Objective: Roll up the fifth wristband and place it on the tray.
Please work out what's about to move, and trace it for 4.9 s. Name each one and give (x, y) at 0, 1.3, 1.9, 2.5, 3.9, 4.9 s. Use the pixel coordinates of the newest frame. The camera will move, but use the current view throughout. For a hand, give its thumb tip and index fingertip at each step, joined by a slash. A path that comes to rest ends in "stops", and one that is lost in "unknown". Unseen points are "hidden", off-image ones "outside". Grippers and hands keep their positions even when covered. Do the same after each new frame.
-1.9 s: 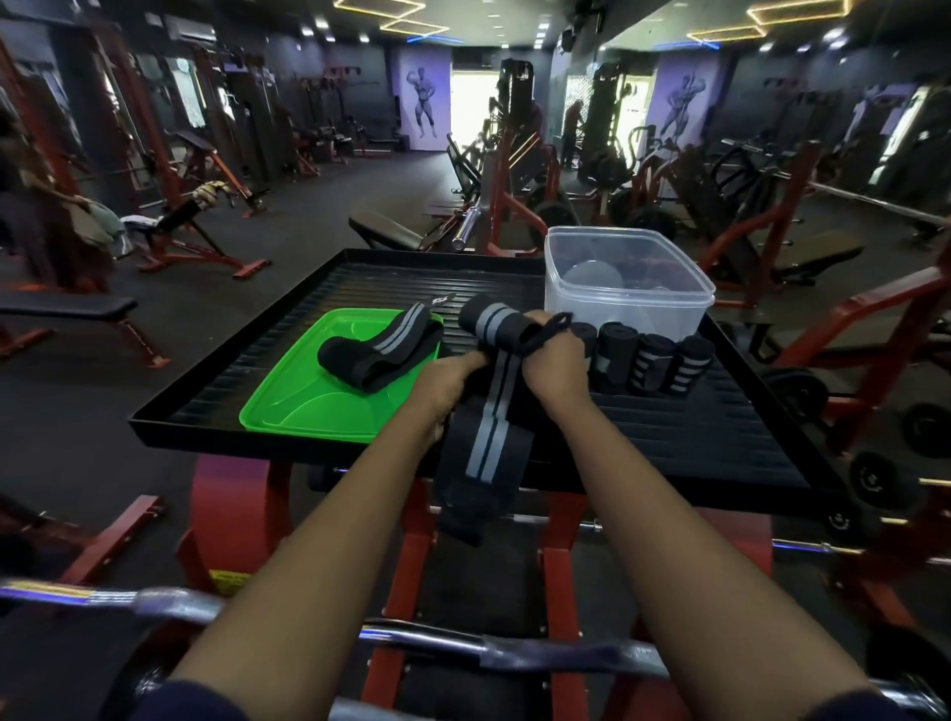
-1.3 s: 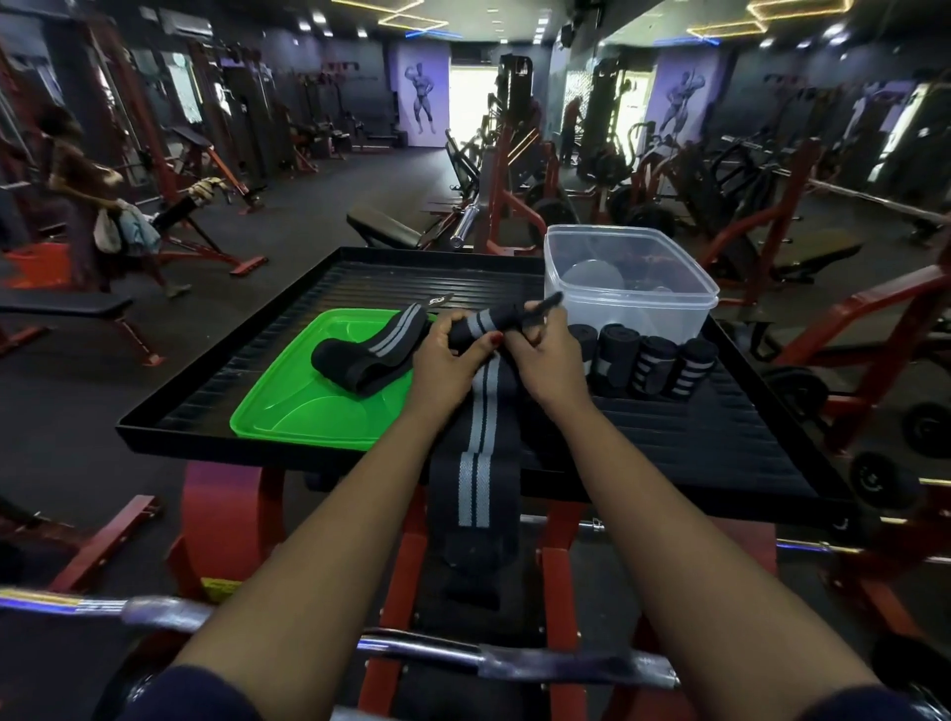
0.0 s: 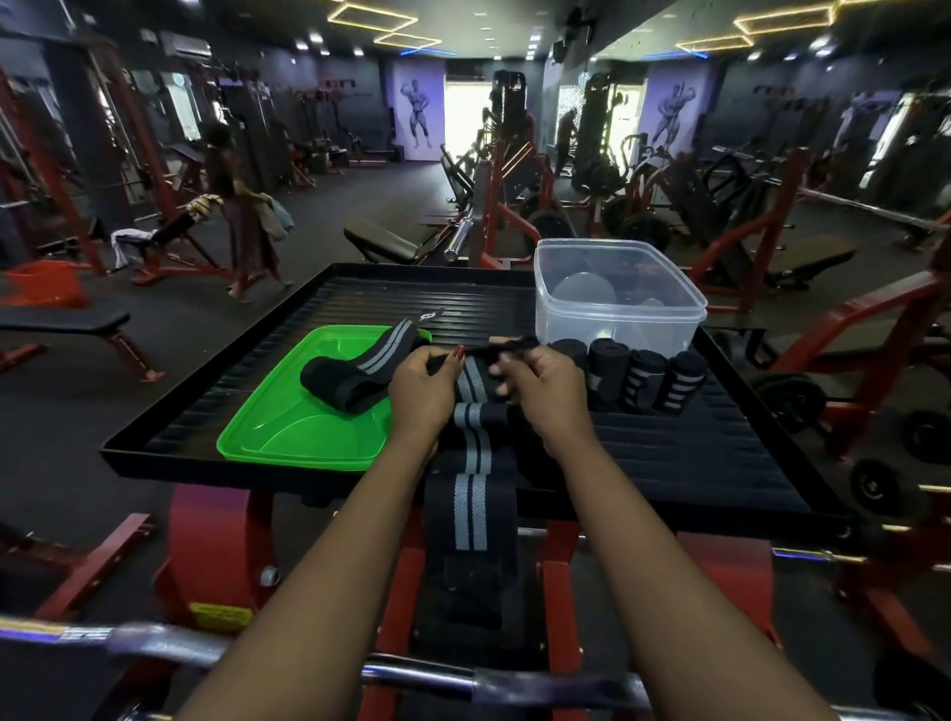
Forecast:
left hand: (458, 349)/(459, 359) (458, 361)/(472, 378) (464, 367)/(471, 367) (461, 364)/(474, 356) (475, 377)/(474, 364) (483, 378)/(482, 365)
right hand: (503, 357)/(492, 351) (485, 375)/(483, 365) (491, 362)/(491, 343) (490, 367)/(484, 356) (493, 373)/(493, 367) (507, 371)/(501, 367)

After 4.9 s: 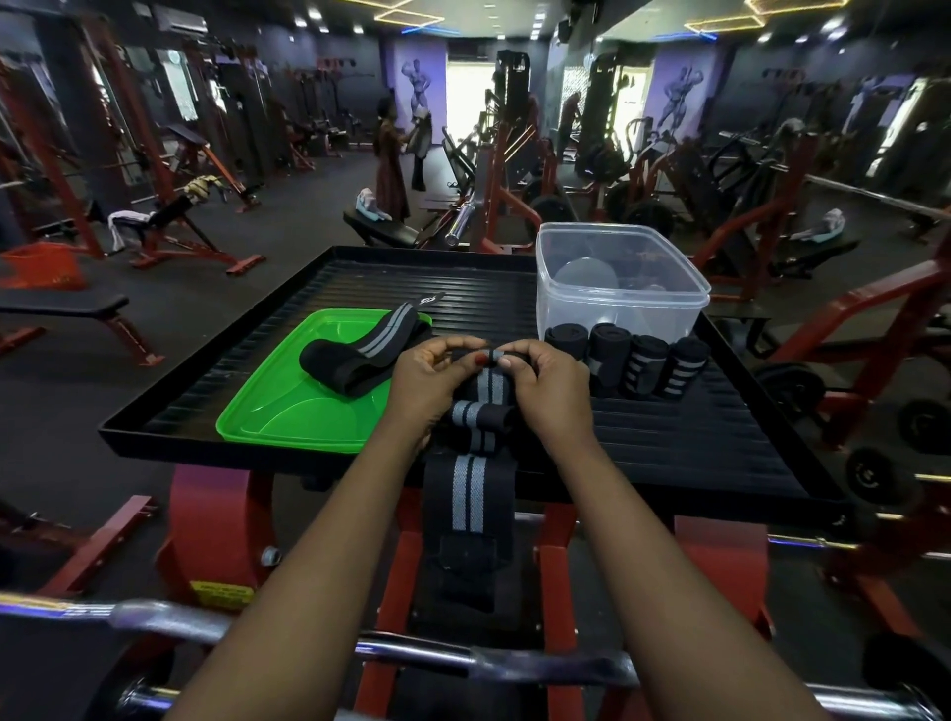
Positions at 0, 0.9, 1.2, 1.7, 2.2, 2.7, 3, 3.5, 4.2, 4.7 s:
left hand: (483, 362)/(482, 348) (485, 363)/(482, 349) (487, 364)/(485, 349) (474, 365)/(472, 333) (466, 351)/(481, 343) (477, 350)/(484, 351) (472, 350)/(473, 368) (474, 369)/(476, 348) (483, 365)/(479, 348) (481, 361)/(479, 333)

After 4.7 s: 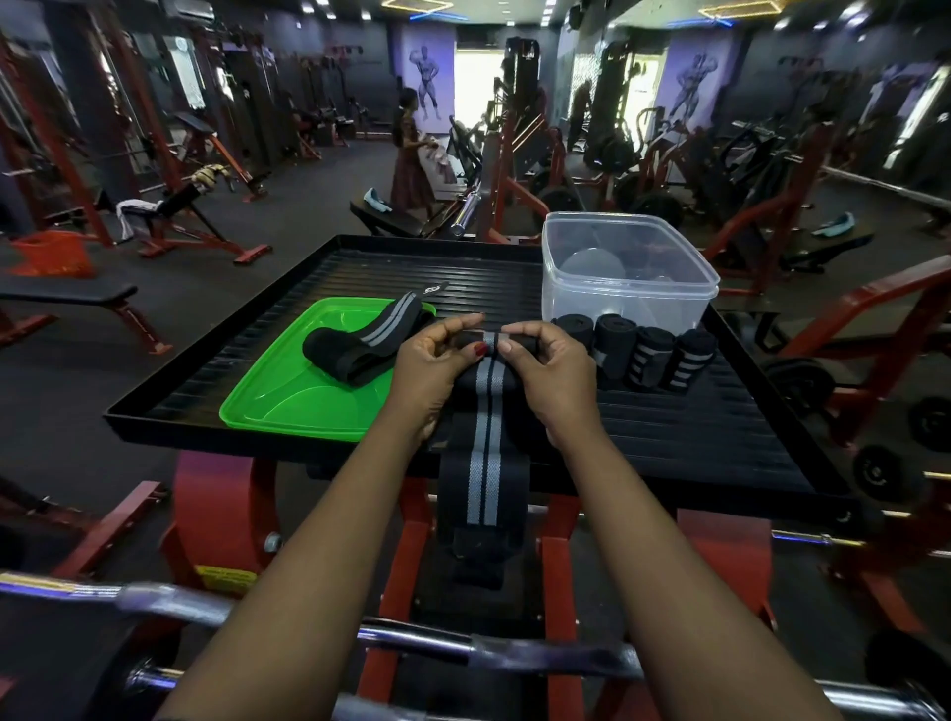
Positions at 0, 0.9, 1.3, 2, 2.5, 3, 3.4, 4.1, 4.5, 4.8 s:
right hand: (502, 343)/(503, 331) (508, 329)/(509, 317) (517, 333)/(530, 315) (501, 338)/(499, 326) (496, 348)/(493, 325) (506, 352)/(502, 330) (508, 338)/(505, 329) (504, 345)/(505, 328) (502, 338)/(499, 332) (499, 349)/(499, 332)

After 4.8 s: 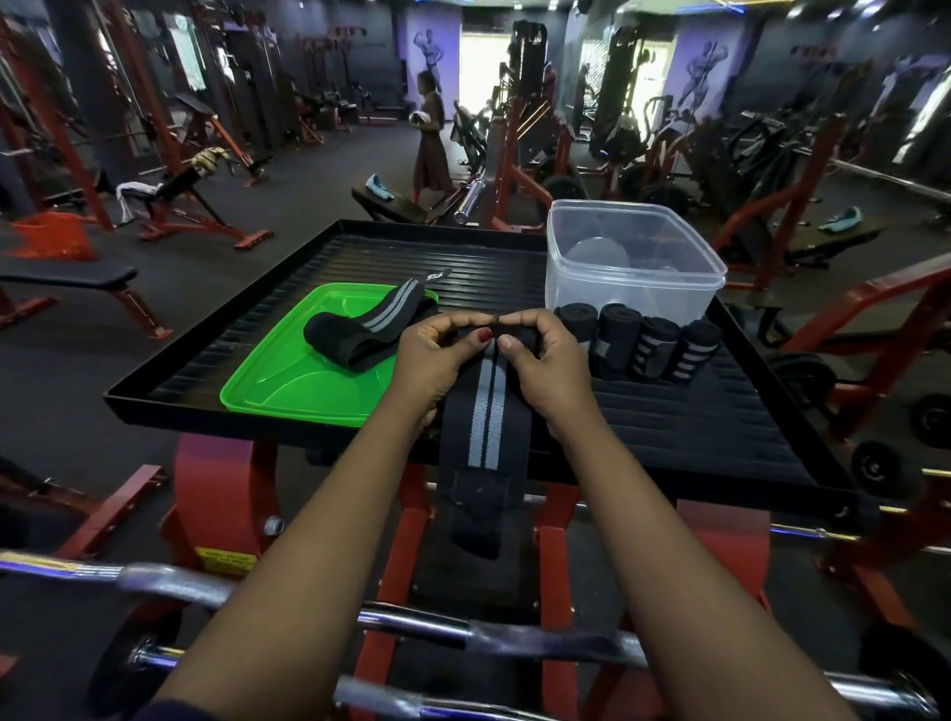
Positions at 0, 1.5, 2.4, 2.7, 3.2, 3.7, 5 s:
black wrist wrap with gray stripes: (486, 415) (487, 406) (496, 399) (486, 393) (480, 393) (481, 394) (493, 378)
left hand: (487, 339)/(488, 323) (479, 345)/(481, 325) (483, 327)/(477, 317) (472, 313)/(480, 320) (463, 321)/(475, 317) (469, 329)/(474, 318) (481, 333)/(485, 309)
right hand: (501, 337)/(502, 320) (499, 335)/(503, 315) (500, 326)/(540, 302) (531, 317)/(506, 307) (517, 333)/(500, 316) (512, 319)/(494, 325) (522, 338)/(509, 310)

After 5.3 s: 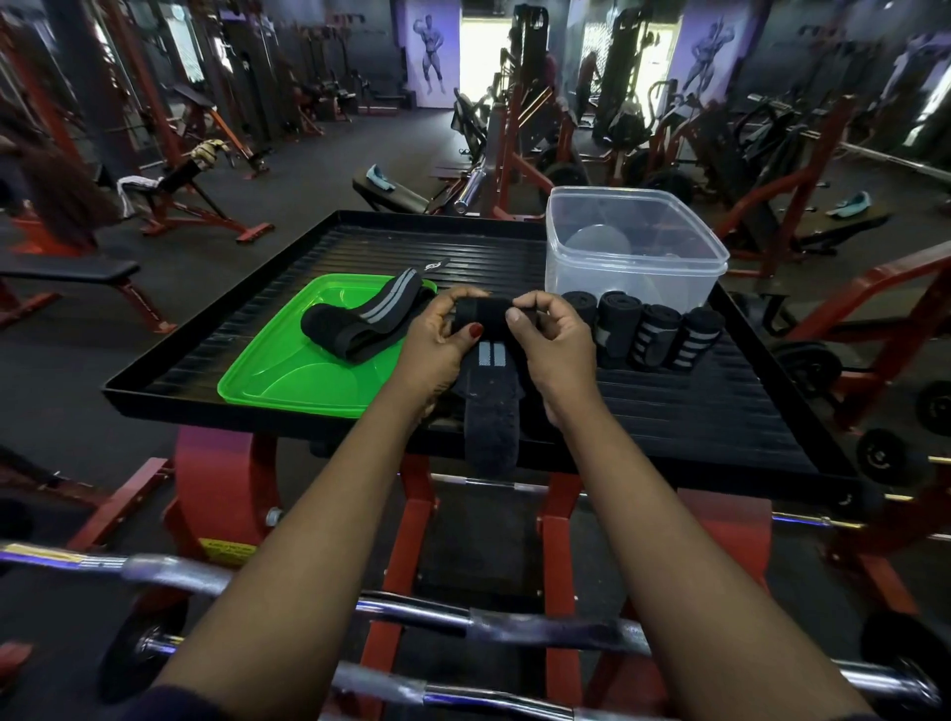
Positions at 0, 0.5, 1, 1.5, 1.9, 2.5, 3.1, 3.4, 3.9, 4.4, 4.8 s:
black wrist wrap with gray stripes: (490, 363) (490, 356) (489, 349) (485, 339) (473, 341) (482, 348) (493, 350) (491, 348) (488, 352) (488, 355) (490, 366)
left hand: (480, 332)/(480, 301) (480, 322)/(488, 297) (477, 323)/(479, 292) (463, 328)/(466, 302) (454, 330)/(461, 310) (463, 332)/(476, 334) (500, 372)/(479, 336) (501, 372)/(489, 332) (493, 356)/(472, 340) (499, 374)/(482, 320) (492, 343)/(494, 336)
right hand: (506, 314)/(511, 304) (509, 305)/(513, 291) (500, 313)/(510, 295) (519, 341)/(501, 278) (492, 358)/(478, 342) (503, 312)/(511, 336) (498, 333)/(503, 345) (497, 330)/(506, 342) (491, 332)/(502, 341) (496, 335)/(519, 346) (488, 347)/(502, 336)

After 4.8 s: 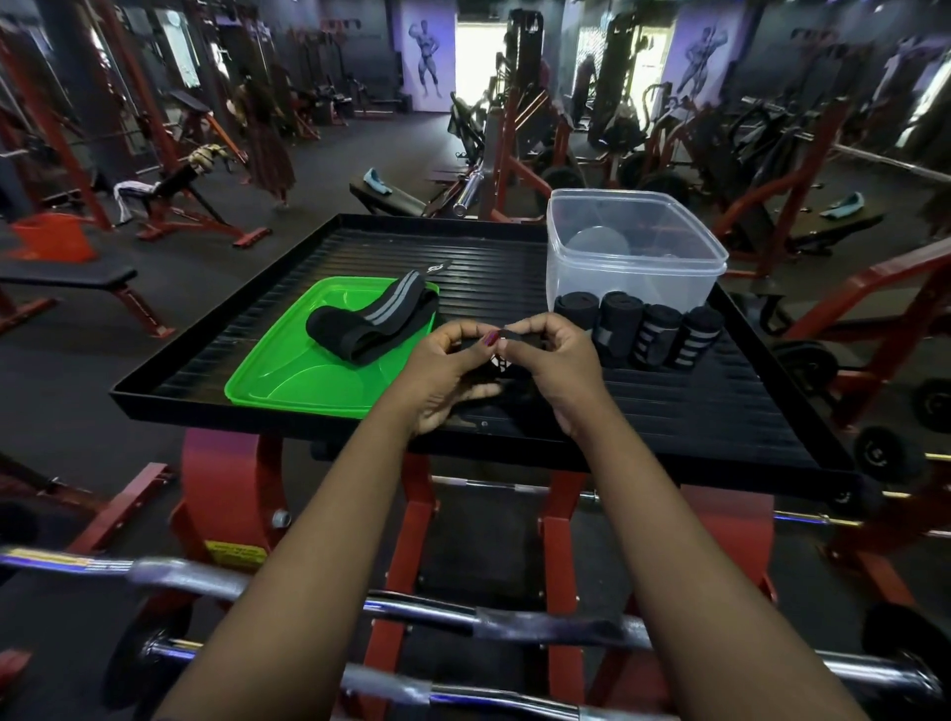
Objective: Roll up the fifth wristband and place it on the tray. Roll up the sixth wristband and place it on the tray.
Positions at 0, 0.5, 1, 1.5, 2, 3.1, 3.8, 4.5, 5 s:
black wrist wrap with gray stripes: (496, 366) (504, 369) (563, 346) (698, 350) (708, 346) (696, 361) stops
black wrist wrap with gray stripes: (371, 320) (371, 320) (371, 320) (371, 320) (371, 320) (381, 310) (395, 319) (465, 341) (473, 361)
left hand: (497, 344)/(499, 336) (511, 383)/(516, 342) (550, 382)/(561, 362) (684, 375)/(670, 347) (681, 373)/(676, 340) (368, 343)/(366, 312) (388, 330)/(367, 313) (459, 345)/(449, 329) (455, 358)/(457, 317)
right hand: (494, 347)/(507, 336) (501, 338)/(504, 347) (526, 345)/(556, 320) (674, 359)/(709, 332) (686, 361)/(736, 328) (392, 354)/(391, 336) (410, 309)/(424, 305) (461, 358)/(465, 329) (490, 354)/(500, 324)

